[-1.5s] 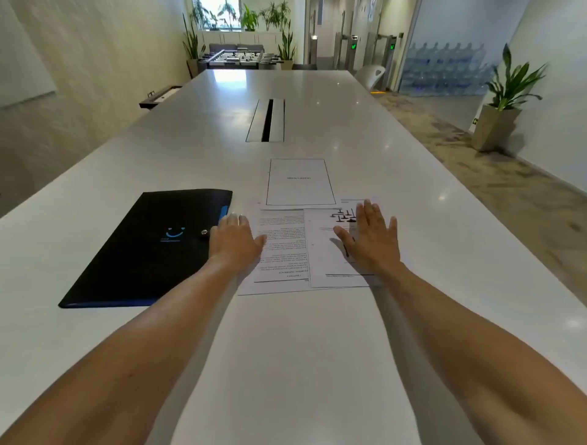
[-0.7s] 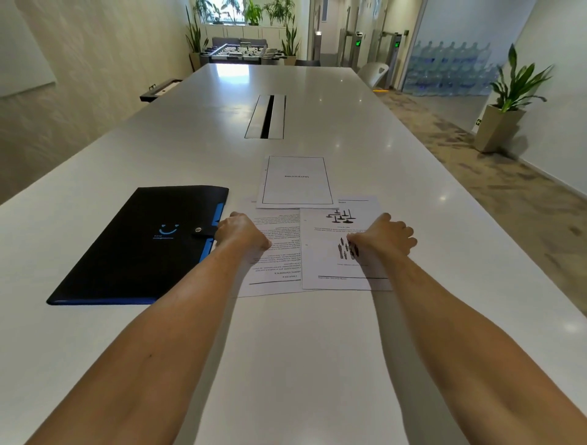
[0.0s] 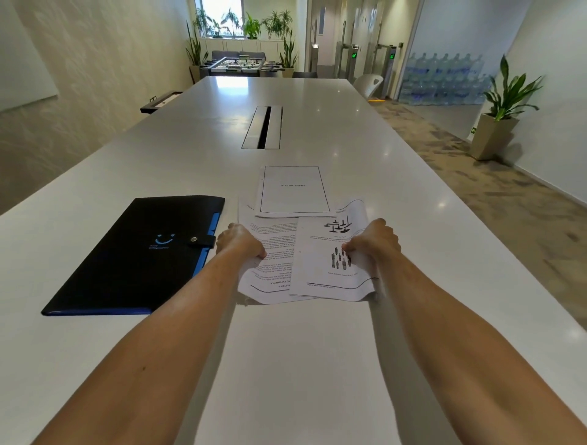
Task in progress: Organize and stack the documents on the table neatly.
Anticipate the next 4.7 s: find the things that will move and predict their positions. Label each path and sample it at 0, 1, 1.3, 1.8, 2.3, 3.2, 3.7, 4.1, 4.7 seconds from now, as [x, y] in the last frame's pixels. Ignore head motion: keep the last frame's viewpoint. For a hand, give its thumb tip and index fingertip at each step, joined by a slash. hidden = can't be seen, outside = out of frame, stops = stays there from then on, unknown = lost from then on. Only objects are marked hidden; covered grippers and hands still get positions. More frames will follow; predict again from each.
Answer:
printed text page: [272, 251] [242, 244] [210, 198] [265, 174] [280, 199] [286, 188] [287, 178] [274, 177] [250, 215]
page with illustrations: [332, 252] [364, 243] [382, 211] [342, 188] [344, 258] hidden hidden hidden hidden
left hand: [264, 256]/[240, 239] [214, 219]/[214, 201] [183, 168]/[188, 152] [233, 176]/[235, 160] [244, 198]/[237, 191] [253, 184]/[234, 166] [257, 174]/[250, 159] [253, 190]/[248, 181] [232, 216]/[230, 201]
right hand: [342, 248]/[373, 233] [401, 220]/[402, 219] [419, 178]/[419, 172] [350, 193]/[350, 180] [320, 198]/[320, 187] [322, 191]/[333, 174] [318, 179]/[328, 164] [303, 201]/[307, 184] [314, 206]/[338, 207]

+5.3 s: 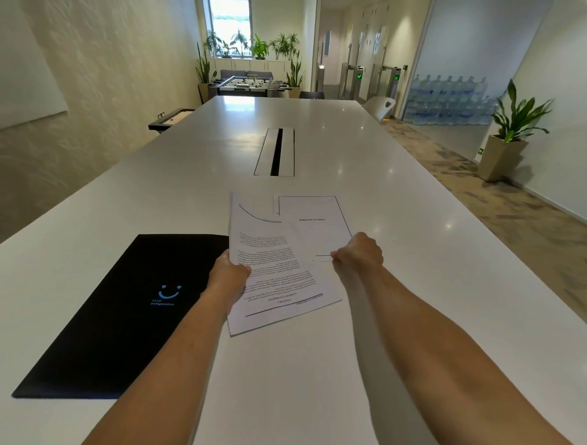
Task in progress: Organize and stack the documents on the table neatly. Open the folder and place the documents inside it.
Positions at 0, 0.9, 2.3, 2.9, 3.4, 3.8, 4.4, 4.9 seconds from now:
printed text page: [271, 266] [280, 278] hidden hidden hidden hidden hidden hidden
bordered bibliography title page: [312, 224] [374, 191] [327, 207] [325, 250] [328, 253] [326, 256] [321, 263] [319, 288]
left hand: [250, 270]/[251, 253] [259, 281]/[253, 262] [281, 238]/[264, 210] [277, 219]/[269, 199] [286, 253]/[278, 234] [279, 258]/[273, 241] [235, 260]/[237, 253] [216, 296]/[201, 296]
right hand: [334, 255]/[348, 254] [418, 228]/[420, 220] [364, 248]/[367, 219] [362, 239]/[376, 204] [357, 267]/[366, 235] [359, 276]/[366, 252] [357, 283]/[356, 262] [355, 294]/[352, 273]

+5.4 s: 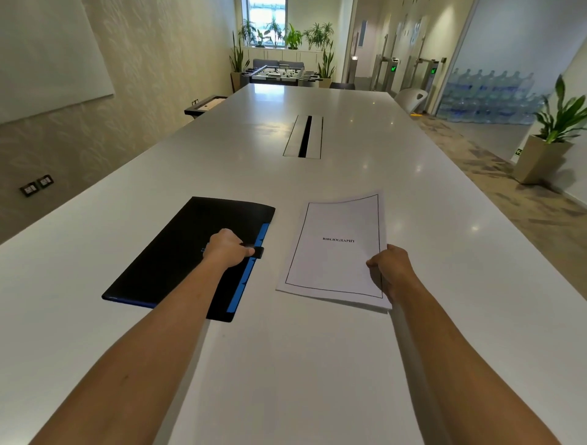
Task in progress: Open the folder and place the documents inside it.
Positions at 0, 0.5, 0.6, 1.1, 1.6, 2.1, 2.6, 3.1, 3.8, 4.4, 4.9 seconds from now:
bordered bibliography title page: [338, 245] [335, 253] [335, 253] [335, 253] [335, 253] [335, 253] [335, 253] [335, 253] [349, 253] [343, 251] [343, 251]
black and blue expanding folder: [196, 251] [201, 252] [202, 252] [202, 251] [205, 244] [252, 227] [262, 223] [271, 236] [271, 241] stops
left hand: [252, 250]/[243, 252] [245, 242]/[245, 235] [248, 237]/[249, 230] [264, 258]/[268, 247] [257, 226]/[260, 219] [285, 219]/[248, 172] [262, 192]/[262, 174] [272, 206]/[274, 187] [301, 252]/[300, 230] stops
right hand: [373, 266]/[374, 254] [360, 261]/[378, 243] [345, 251]/[357, 233] [267, 248]/[269, 251] [285, 241]/[277, 235] [309, 206]/[306, 195] [324, 210]/[324, 199] [365, 259]/[388, 254] [361, 259]/[379, 261] [366, 249]/[375, 243] [362, 251]/[375, 241]

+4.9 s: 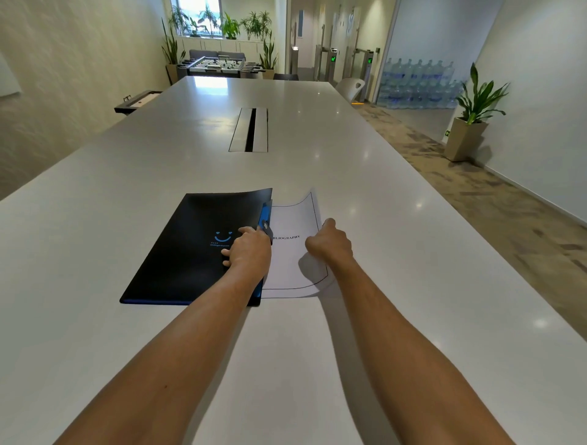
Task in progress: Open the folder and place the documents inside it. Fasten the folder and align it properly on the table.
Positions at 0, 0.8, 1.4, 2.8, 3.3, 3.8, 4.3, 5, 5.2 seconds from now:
bordered bibliography title page: [290, 244] [288, 244] [333, 185] [280, 221] [275, 212] [277, 200] hidden hidden hidden
black and blue expanding folder: [209, 245] [208, 243] [211, 237] [217, 239] [233, 238] [239, 240] [242, 242] stops
left hand: [251, 250]/[251, 229] [255, 249]/[252, 229] [229, 215]/[230, 181] [248, 213]/[240, 180] [263, 214]/[255, 182] [274, 219]/[264, 185] [287, 235]/[281, 204] [292, 252]/[284, 234] [292, 252]/[283, 232]
right hand: [313, 240]/[325, 229] [321, 249]/[322, 242] [364, 193]/[369, 180] [307, 230]/[305, 219] [274, 228]/[281, 211] [265, 250]/[265, 230] [291, 231]/[301, 221] [298, 234]/[299, 223] [291, 238]/[289, 237]

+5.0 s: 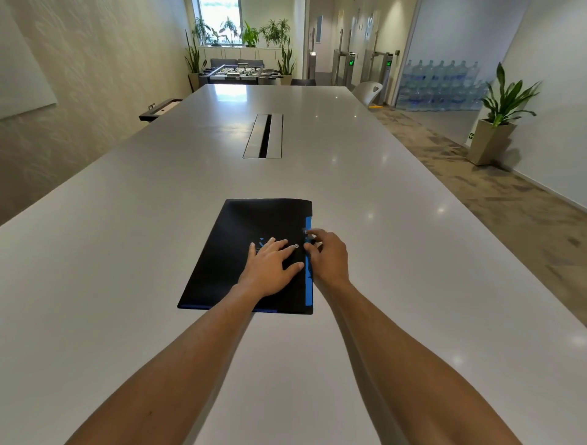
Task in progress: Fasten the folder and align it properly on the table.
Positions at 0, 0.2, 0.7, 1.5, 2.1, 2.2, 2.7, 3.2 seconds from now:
black and blue expanding folder: [256, 252] [256, 252] [257, 252] [262, 251] [259, 204] [258, 194] [260, 186] [259, 185]
left hand: [302, 261]/[294, 242] [302, 261]/[293, 240] [302, 261]/[295, 239] [239, 242]/[214, 226] [218, 197]/[214, 188] [218, 189]/[215, 180] [226, 181]/[228, 175] [228, 182]/[226, 178]
right hand: [308, 243]/[309, 231] [301, 247]/[299, 246] [298, 252]/[300, 241] [298, 238]/[311, 243] [293, 201]/[301, 192] [290, 192]/[297, 184] [285, 184]/[296, 178] [286, 179]/[296, 181]

